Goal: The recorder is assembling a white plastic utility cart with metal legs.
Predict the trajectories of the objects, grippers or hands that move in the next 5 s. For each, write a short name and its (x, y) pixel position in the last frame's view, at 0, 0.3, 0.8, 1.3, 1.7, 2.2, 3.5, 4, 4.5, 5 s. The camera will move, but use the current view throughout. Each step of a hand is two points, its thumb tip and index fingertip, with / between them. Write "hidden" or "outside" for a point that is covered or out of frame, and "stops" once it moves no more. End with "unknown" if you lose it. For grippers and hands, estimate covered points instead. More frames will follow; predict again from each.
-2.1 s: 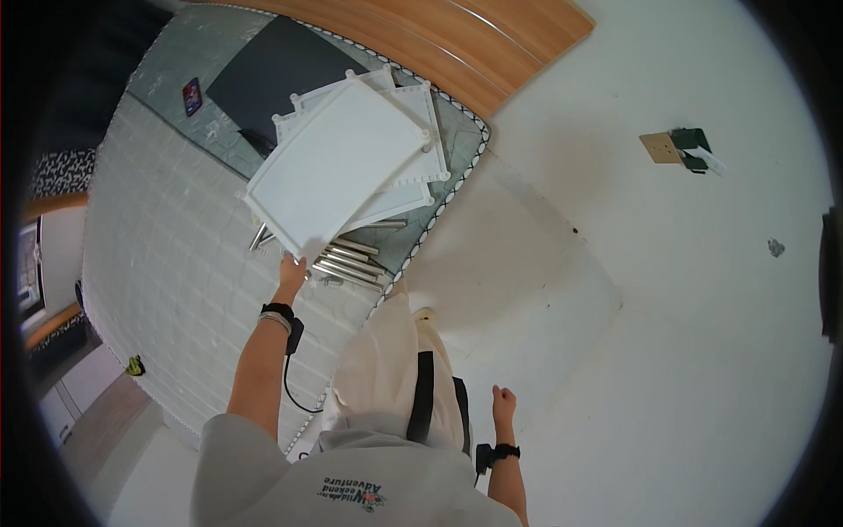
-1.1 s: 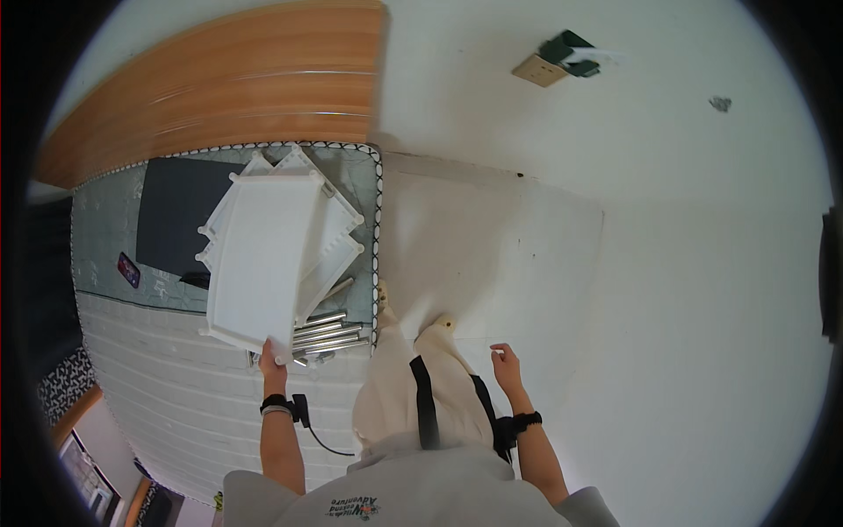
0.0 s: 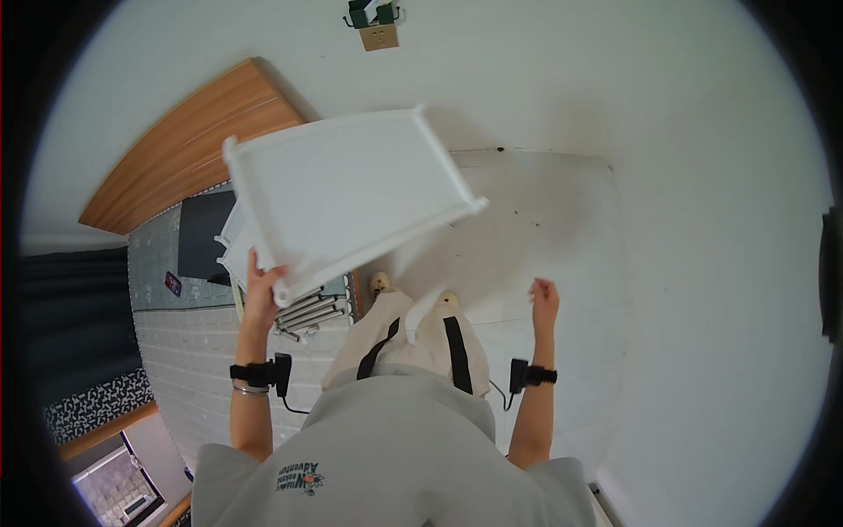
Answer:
white plastic tray with short metal legs: (349, 195) (463, 232) (493, 256) (486, 249) (472, 257) (474, 317) (421, 281) (412, 284) (407, 277) (427, 264)
stack of white plastic trays: (234, 244) (234, 244) (234, 244) (234, 244) (234, 244) (234, 244) (273, 216) (257, 248) (245, 262) (259, 256)
left hand: (287, 270)/(271, 244) (374, 287)/(371, 245) (389, 289)/(398, 244) (371, 261)/(381, 226) (358, 270)/(358, 252) (316, 322)/(316, 311) (303, 254)/(298, 256) (296, 313)/(293, 311) (289, 326)/(288, 322) (313, 320)/(315, 304)
right hand: (537, 285)/(537, 282) (556, 269)/(570, 266) (571, 322)/(568, 319) (586, 332)/(576, 330) (564, 330)/(556, 336) (544, 395)/(546, 417) (480, 373)/(482, 385) (474, 373)/(476, 385) (473, 363)/(477, 374) (487, 352)/(492, 363)

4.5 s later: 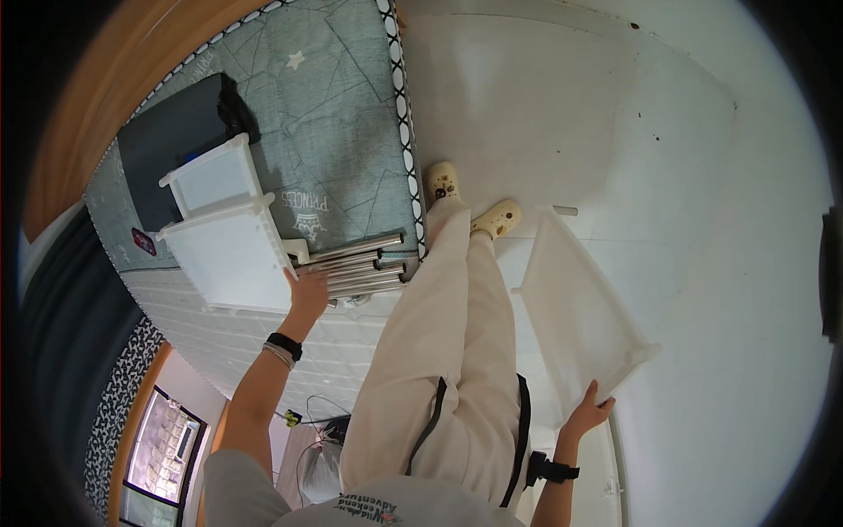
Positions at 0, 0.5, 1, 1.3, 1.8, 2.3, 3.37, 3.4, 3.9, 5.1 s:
white plastic tray with short metal legs: (577, 314) (593, 299) (615, 289) (618, 303) (632, 294) (609, 268) (640, 381) (640, 383) (669, 380) (669, 245)
stack of white plastic trays: (227, 240) (207, 195) stops
left hand: (324, 287)/(320, 278) (360, 276)/(360, 250) (405, 245)/(413, 234) (426, 197)/(429, 187) (382, 70)/(404, 65) (446, 36)/(453, 23) (520, 2)/outside (537, 9)/(524, 2) (492, 46)/(482, 34) (644, 37)/(635, 32)
right hand: (597, 383)/(597, 394) (612, 366)/(613, 382) (621, 353)/(619, 364) (618, 363)/(610, 379) (628, 363)/(621, 379) (621, 368)/(613, 376) (560, 447)/(540, 442) (561, 446)/(541, 442) (575, 452)/(565, 451) (606, 365)/(594, 356)

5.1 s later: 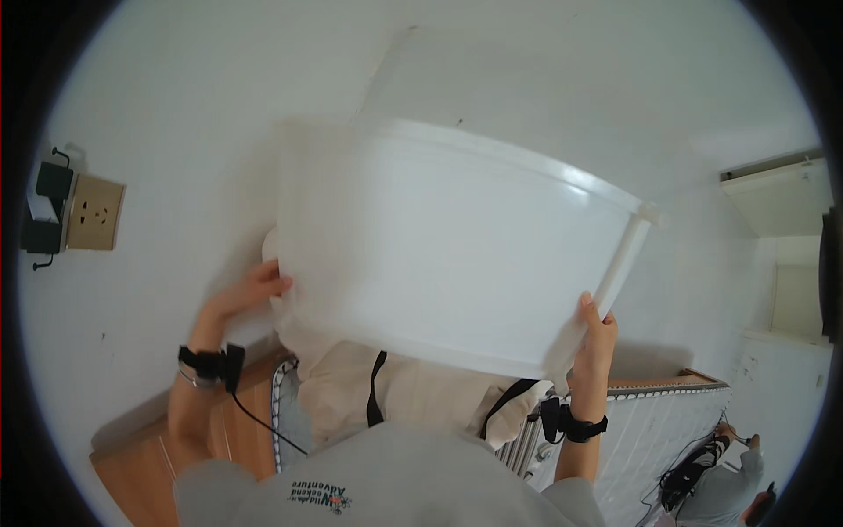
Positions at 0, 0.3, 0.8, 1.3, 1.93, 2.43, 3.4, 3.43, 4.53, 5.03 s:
white plastic tray with short metal legs: (448, 244) (456, 230) (548, 258) (519, 249) (482, 266) (516, 273) (546, 291) (545, 302) (531, 241) (567, 196)
left hand: (290, 279)/(296, 264) (257, 222)/(263, 222) (207, 142)/(214, 144) (248, 249)/(252, 243) (264, 397)/(265, 390) (247, 384)/(248, 381) (370, 220)/(359, 210) (381, 216)/(369, 205) (325, 63)/(320, 73) (411, 40)/(404, 38)
right hand: (587, 294)/(583, 300) (579, 308)/(581, 309) (608, 329)/(611, 335) (597, 318)/(605, 321) (582, 307)/(596, 304) (597, 303)/(620, 311) (607, 336)/(620, 340) (605, 344)/(617, 349) (620, 289)/(630, 292) (633, 250)/(644, 257)

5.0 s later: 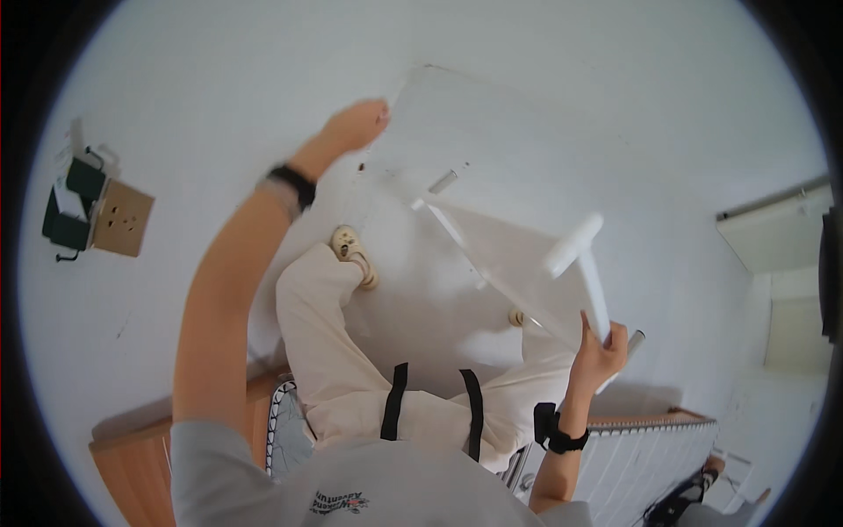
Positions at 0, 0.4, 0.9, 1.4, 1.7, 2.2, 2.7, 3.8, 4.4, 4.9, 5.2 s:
white plastic tray with short metal legs: (524, 270) (515, 226) (452, 264) (438, 298) (441, 292) (438, 297) (439, 296) (444, 283) (428, 310) stops
left hand: (385, 115)/(380, 111) (387, 206)/(378, 198) (369, 262)/(353, 267) (370, 303)/(360, 295) (371, 308)/(364, 299) (364, 307)/(359, 297) (365, 306)/(358, 297) (437, 276)/(420, 258) (428, 314)/(425, 306) (431, 311)/(424, 303) (424, 307)/(418, 307)
right hand: (587, 320)/(597, 326) (604, 295)/(606, 298) (524, 279)/(521, 288) (497, 327)/(504, 328) (504, 314)/(511, 309) (498, 324)/(506, 322) (497, 322)/(501, 324) (459, 293)/(464, 282) (433, 347)/(433, 325) (491, 352)/(492, 338) (615, 453)/(618, 442)

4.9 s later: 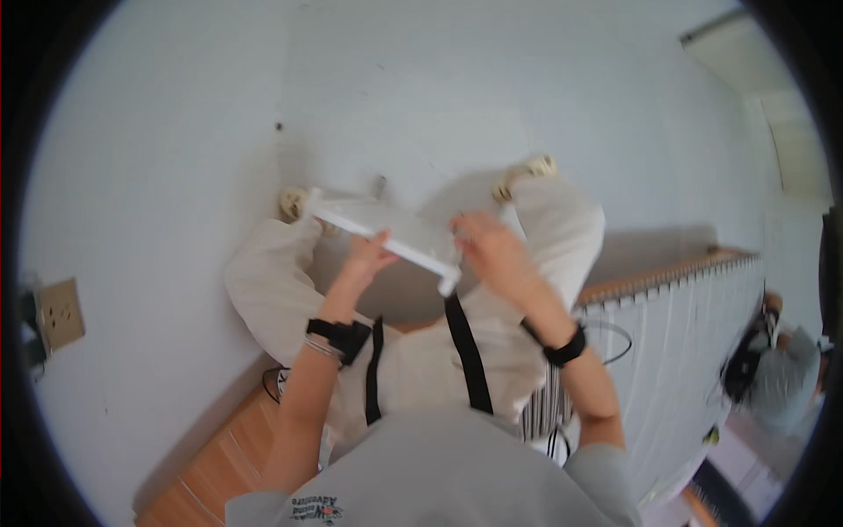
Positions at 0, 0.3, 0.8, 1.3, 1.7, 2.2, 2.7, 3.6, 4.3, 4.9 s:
short metal leg: hidden (578, 413) (578, 413) (564, 408) (622, 393) (630, 375) (622, 294) (627, 403) (459, 236) (494, 201)
long metal tube: hidden (568, 368) (568, 368) (568, 368) (568, 368) (568, 368) (621, 293) (583, 407) stops
left hand: (389, 227)/(382, 223) (379, 227)/(378, 230) (370, 216)/(372, 224) (367, 220)/(368, 226) (364, 218)/(366, 223) (369, 226)/(369, 231) (371, 235)/(367, 239) (381, 240)/(372, 244) (382, 242)/(368, 246) (342, 206)/(318, 201)
right hand: (466, 242)/(459, 225) (666, 314)/(664, 299) (619, 380)/(618, 376) (563, 412)/(567, 407) (628, 384)/(624, 388) (627, 371)/(631, 373) (609, 299)/(624, 287) (620, 402)/(625, 400) (452, 250)/(461, 233) (477, 214)/(492, 209)

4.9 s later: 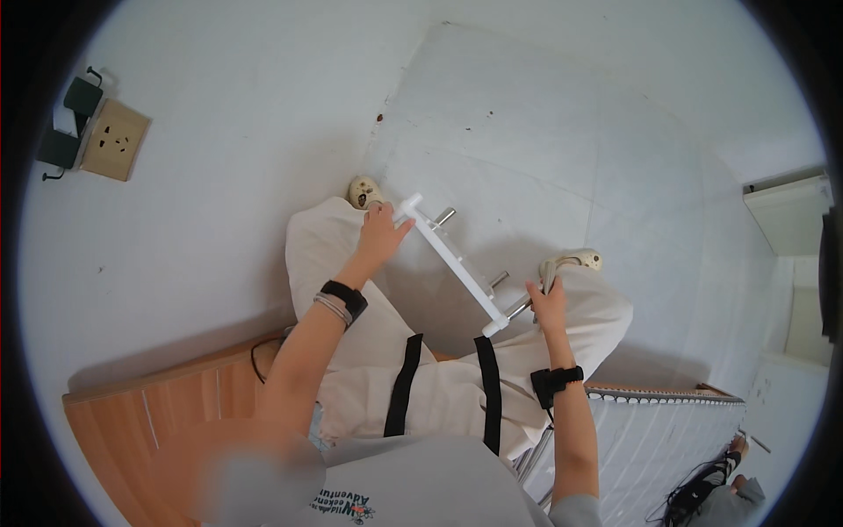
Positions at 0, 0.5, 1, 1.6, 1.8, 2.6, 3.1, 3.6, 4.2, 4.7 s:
white plastic tray with short metal legs: (452, 263) (458, 266) (451, 270) (439, 257) (432, 251) (398, 216) (419, 239) (437, 267) (440, 250) (443, 256)
short metal leg: (548, 277) (547, 283) (536, 288) (546, 284) (559, 279) (513, 297) (472, 306) (528, 284) (487, 306) (485, 309)
left hand: (411, 220)/(389, 204) (429, 210)/(412, 195) (418, 215)/(408, 213) (425, 230)/(403, 217) (417, 254)/(401, 186) (419, 318)/(414, 291) (433, 325)/(437, 299) (433, 286)/(438, 256) (432, 214)/(434, 174) (434, 209)/(430, 172)
right hand: (528, 283)/(541, 283) (526, 286)/(536, 292) (517, 292)/(528, 293) (528, 289)/(536, 286) (537, 280)/(545, 278) (509, 310)/(512, 273) (476, 322)/(473, 298) (524, 289)/(533, 279) (485, 313)/(491, 299) (485, 323)/(492, 311)

